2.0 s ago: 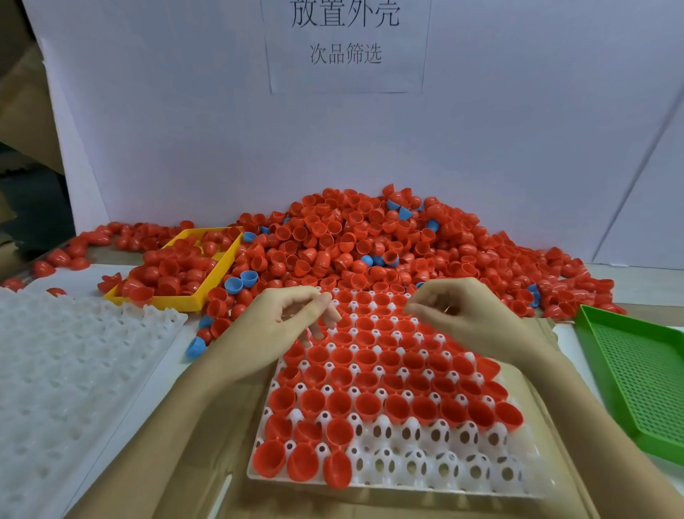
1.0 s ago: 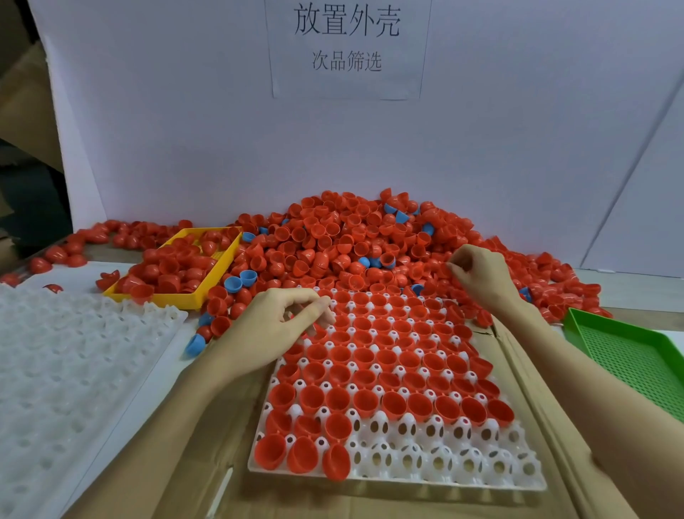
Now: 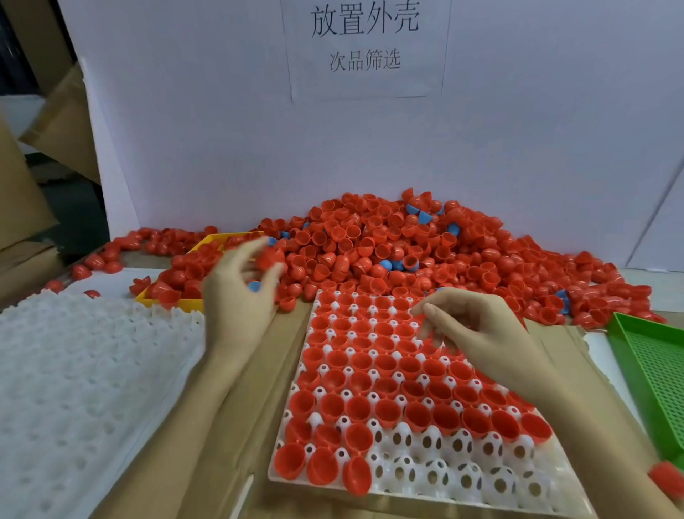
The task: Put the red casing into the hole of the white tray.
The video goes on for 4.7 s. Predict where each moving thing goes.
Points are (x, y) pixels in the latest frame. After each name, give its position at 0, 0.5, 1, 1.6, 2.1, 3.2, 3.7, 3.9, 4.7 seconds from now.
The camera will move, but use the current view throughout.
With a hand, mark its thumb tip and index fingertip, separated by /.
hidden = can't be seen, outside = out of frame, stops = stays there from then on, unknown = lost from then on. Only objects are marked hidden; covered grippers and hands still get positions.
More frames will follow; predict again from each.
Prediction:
red plastic casing: hidden hidden hidden (470, 280) (367, 311) hidden hidden hidden hidden
red plastic casing: hidden hidden hidden hidden hidden hidden (476, 286) (482, 269) (381, 330)
left hand: (279, 265)/(270, 233) (291, 283)/(296, 282) (330, 309)/(333, 307) (345, 317)/(352, 311) (365, 314)/(367, 295) (327, 317)/(330, 314) (325, 317)/(327, 315) (327, 317)/(328, 315) (395, 347)/(397, 315)
right hand: (427, 307)/(414, 316) (504, 288)/(493, 289) (473, 297)/(469, 287) (463, 281)/(463, 282) (388, 328)/(377, 309) (476, 282)/(482, 287) (467, 288)/(481, 293) (473, 261)/(476, 268) (393, 316)/(379, 312)

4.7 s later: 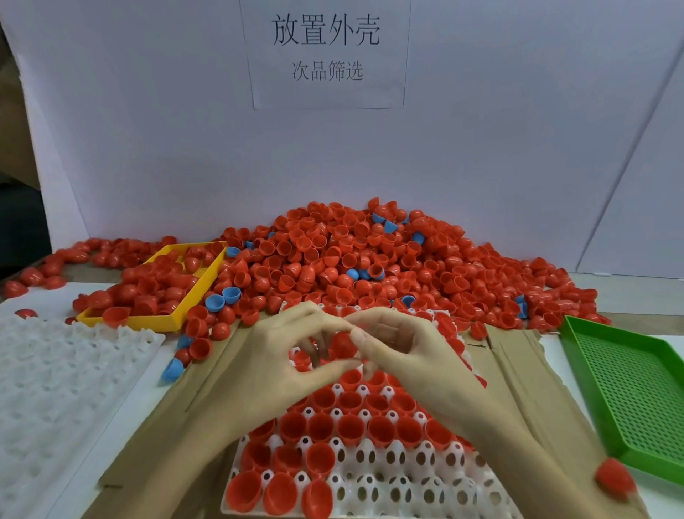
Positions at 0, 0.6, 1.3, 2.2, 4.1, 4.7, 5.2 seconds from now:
red plastic casing: hidden hidden (407, 281) (356, 339) (350, 395) (351, 441) (351, 481)
left hand: (356, 362)/(358, 328) (205, 295)/(188, 276) (280, 317)/(279, 320) (361, 357)/(361, 316) (339, 392)/(359, 363) unknown
right hand: (353, 330)/(340, 325) (401, 305)/(382, 321) (411, 283)/(412, 278) (363, 339)/(356, 339) (395, 375)/(342, 399) unknown

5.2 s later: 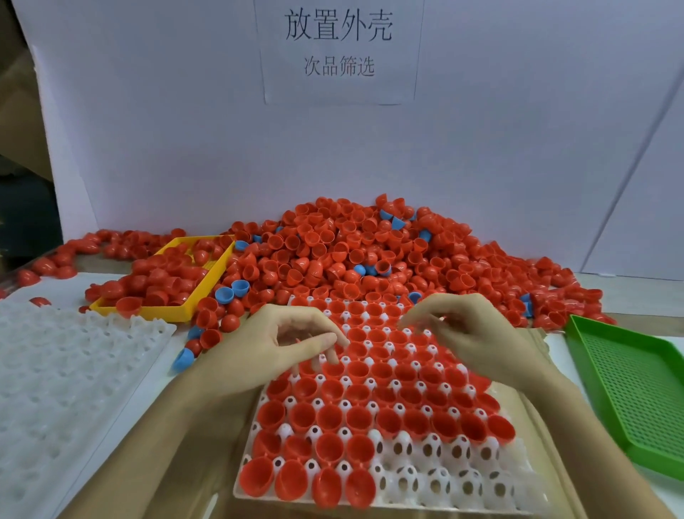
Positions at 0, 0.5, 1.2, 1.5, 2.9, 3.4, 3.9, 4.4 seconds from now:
red plastic casing: hidden (466, 295) (399, 307) (365, 339) (373, 367) (383, 415) (395, 473) (395, 473)
left hand: (333, 336)/(347, 339) (334, 336)/(345, 344) (363, 339)/(367, 317) (380, 355)/(361, 327) (353, 320)/(366, 318) unknown
right hand: (427, 321)/(399, 326) (471, 298)/(468, 292) (403, 298)/(395, 295) (369, 328)/(364, 325) (381, 373)/(372, 366) unknown

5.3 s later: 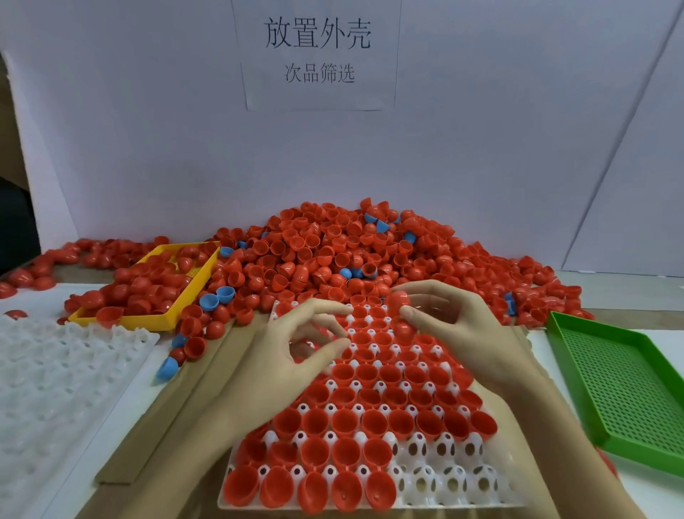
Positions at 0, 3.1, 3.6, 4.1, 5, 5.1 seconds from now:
red plastic casing: (401, 315) (408, 474) stops
red plastic casing: hidden (431, 295) (408, 300) (376, 338) (440, 471) (436, 477)
left hand: (346, 344)/(351, 309) (304, 293)/(331, 343) (351, 343)/(357, 318) (373, 365)/(367, 336) (334, 324)/(347, 340) (333, 322)/(346, 340)
right hand: (404, 308)/(396, 292) (427, 300)/(429, 297) (425, 287)/(411, 292) (395, 322)/(375, 324) (446, 477)/(443, 463) (440, 484)/(440, 468)

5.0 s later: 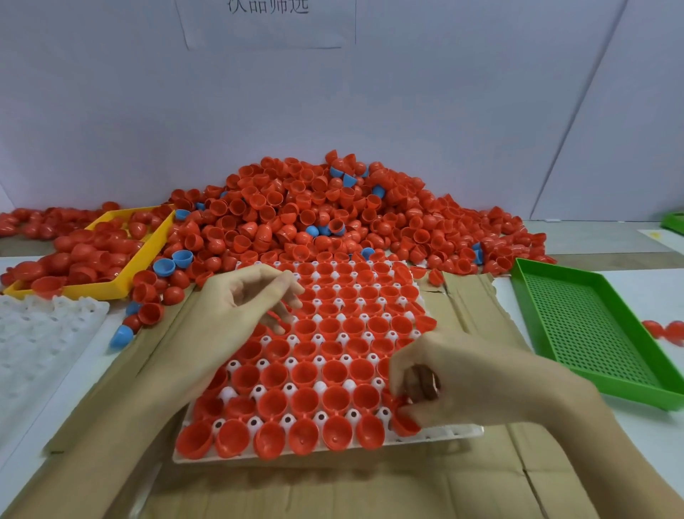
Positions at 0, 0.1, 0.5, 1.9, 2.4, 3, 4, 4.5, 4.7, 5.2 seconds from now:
red plastic casing: hidden hidden hidden (370, 269) (324, 294) (312, 287) (429, 381) (428, 415) stops
left hand: (287, 276)/(303, 293) (286, 275)/(302, 293) (284, 271)/(298, 292) (314, 303)/(313, 281) (304, 285)/(310, 280) (313, 293)/(303, 272) (291, 277)/(298, 273) (288, 285)/(299, 290) stops
right hand: (405, 415)/(403, 404) (400, 422)/(400, 408) (399, 406)/(401, 395) (365, 247)/(354, 256) (344, 276)/(326, 281) (346, 277)/(338, 262) (439, 376)/(430, 366) (441, 415)/(437, 401) (440, 423)/(433, 409) (431, 422)/(425, 403)

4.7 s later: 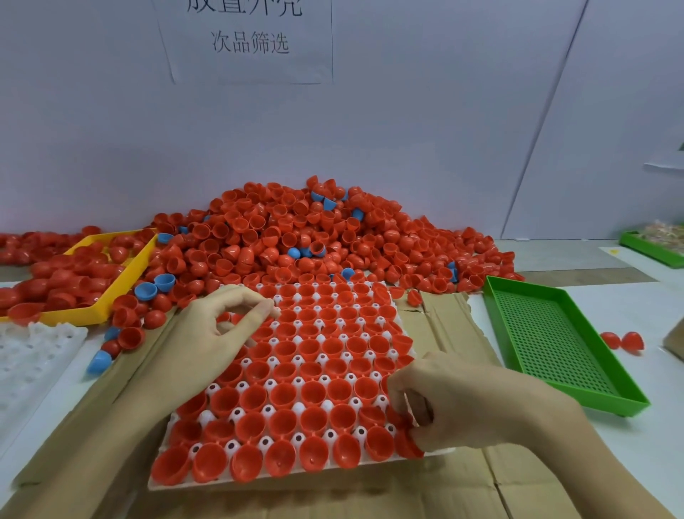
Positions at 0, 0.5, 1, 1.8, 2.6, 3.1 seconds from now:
red plastic casing: hidden hidden hidden (412, 267) (352, 290) (321, 323)
left hand: (267, 306)/(279, 312) (263, 305)/(276, 313) (249, 296)/(261, 308) (240, 296)/(252, 305) (302, 336)/(315, 311) (313, 342)/(322, 303)
right hand: (414, 436)/(406, 422) (405, 436)/(399, 418) (411, 282)/(403, 282) (410, 268)/(408, 256) (371, 289)/(353, 271) (330, 332)/(327, 301)

